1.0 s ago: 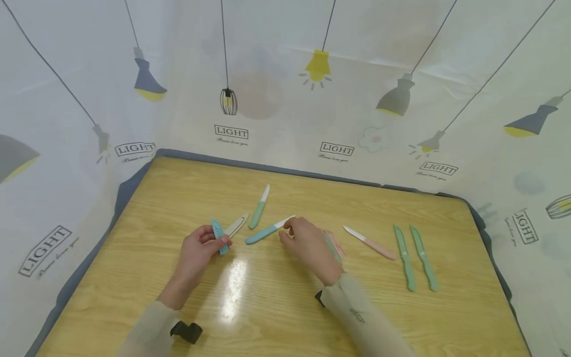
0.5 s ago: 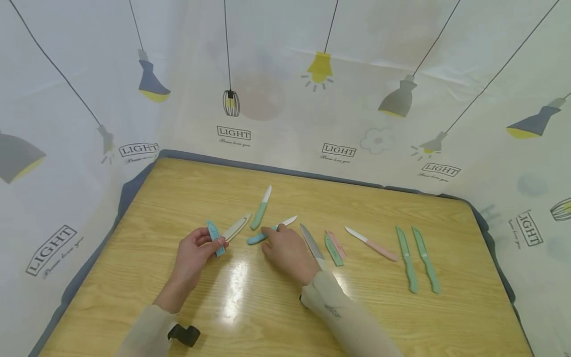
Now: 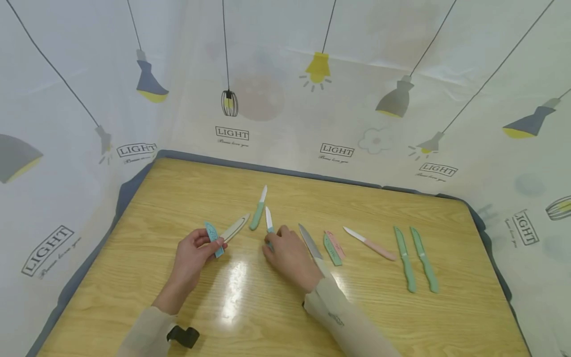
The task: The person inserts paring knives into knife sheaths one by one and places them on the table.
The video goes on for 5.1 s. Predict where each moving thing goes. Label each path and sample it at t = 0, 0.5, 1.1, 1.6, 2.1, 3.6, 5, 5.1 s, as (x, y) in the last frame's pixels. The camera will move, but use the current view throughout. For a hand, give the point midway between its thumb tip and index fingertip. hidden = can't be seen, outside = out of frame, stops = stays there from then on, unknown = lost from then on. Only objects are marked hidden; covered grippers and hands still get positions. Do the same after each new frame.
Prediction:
blue paring knife: (270, 232) (271, 234) (273, 231) (279, 232) (299, 235) (317, 260) (314, 254) (314, 254)
blue knife sheath: (215, 240) (217, 240) (222, 239) (228, 235) (249, 228) (287, 221) (299, 232) (298, 233)
left hand: (224, 233) (226, 233) (231, 231) (237, 228) (255, 218) (292, 215) (302, 223) (302, 224)
right hand: (267, 240) (273, 236) (281, 235) (285, 238) (301, 237) (316, 257) (310, 251) (309, 250)

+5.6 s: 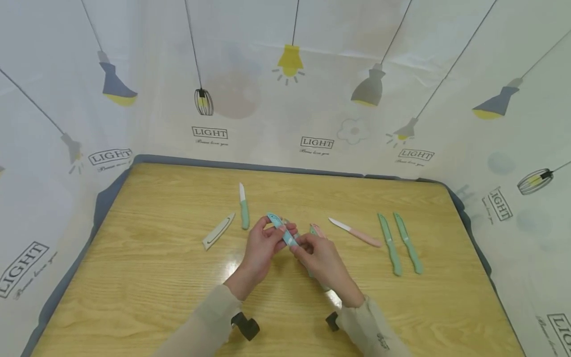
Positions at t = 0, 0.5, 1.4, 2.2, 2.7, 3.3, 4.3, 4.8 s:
blue paring knife: (297, 247) (317, 248) (387, 233) (384, 236) (381, 236) (384, 229) stops
blue knife sheath: (282, 229) (298, 232) (375, 218) (374, 222) (373, 222) stops
left hand: (285, 220) (286, 222) (242, 221) (236, 224) (235, 218) (242, 219) (243, 224) (245, 225)
right hand: (293, 243) (311, 247) (380, 234) (376, 244) (377, 232) (347, 241) (328, 237) (323, 230)

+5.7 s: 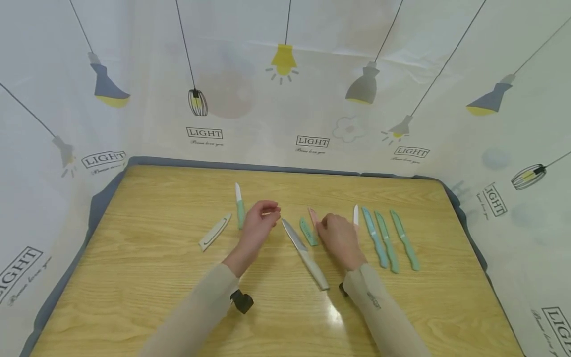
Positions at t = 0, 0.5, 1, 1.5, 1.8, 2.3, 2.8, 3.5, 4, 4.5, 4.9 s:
pink paring knife: (356, 228) (356, 228) (356, 228) (356, 228) (356, 228) (356, 228) (342, 228) (336, 235) (321, 239) (307, 241) (295, 249)
pink knife sheath: (314, 219) (319, 229) (318, 220) (316, 211) (316, 205) (294, 207) (279, 209) (262, 217) (261, 222) stops
left hand: (280, 207) (316, 208) (323, 215) (318, 217) (318, 208) (296, 200) (282, 203) (268, 208) (267, 212) stops
right hand: (320, 221) (341, 219) (353, 223) (356, 224) (356, 223) (346, 237) (351, 232) (345, 236) (331, 241) (318, 242) (306, 249)

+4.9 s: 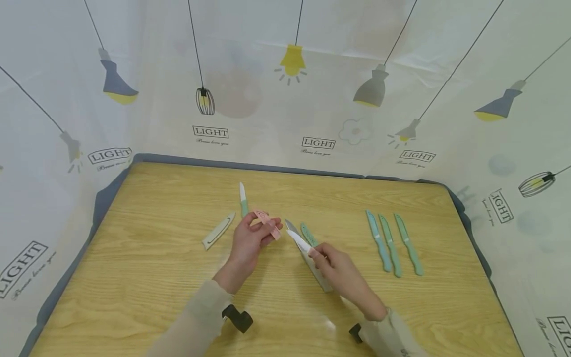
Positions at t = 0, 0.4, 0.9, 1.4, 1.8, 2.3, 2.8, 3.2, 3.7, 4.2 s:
pink paring knife: (313, 253) (308, 256) (306, 256) (305, 254) (303, 252) (302, 251) (300, 250) (296, 247) (298, 246) (326, 242)
pink knife sheath: (269, 225) (268, 224) (269, 225) (270, 225) (273, 226) (274, 227) (278, 230) (281, 231) (283, 230) (316, 226)
left hand: (273, 216) (273, 216) (274, 218) (274, 216) (277, 217) (279, 219) (281, 221) (285, 223) (285, 221) (281, 218)
right hand: (310, 251) (305, 254) (303, 254) (303, 252) (302, 249) (300, 248) (298, 247) (296, 244) (298, 243) (326, 241)

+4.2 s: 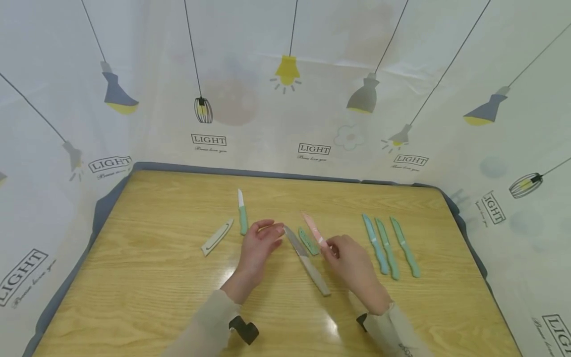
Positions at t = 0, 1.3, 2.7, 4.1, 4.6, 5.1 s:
pink paring knife: (323, 245) (356, 242) stops
pink knife sheath: (313, 229) (350, 227) stops
cream knife sheath: (218, 237) (218, 237) (218, 237) (224, 231) (226, 227) (228, 225)
left hand: (278, 222) (235, 219) (266, 221) (229, 228) (232, 219) (231, 215)
right hand: (323, 244) (354, 249) (350, 245) (344, 247) (331, 252) (314, 260)

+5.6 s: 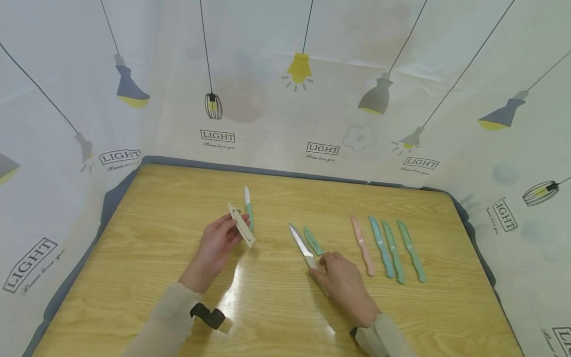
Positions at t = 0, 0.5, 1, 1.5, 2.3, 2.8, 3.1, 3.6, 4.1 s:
cream knife sheath: (242, 225) (244, 227) (248, 227) (250, 226) (254, 227) (255, 226) (258, 227) (264, 229) (266, 230)
left hand: (242, 214) (245, 214) (249, 215) (248, 214) (251, 216) (254, 214) (258, 214) (265, 218) (268, 218)

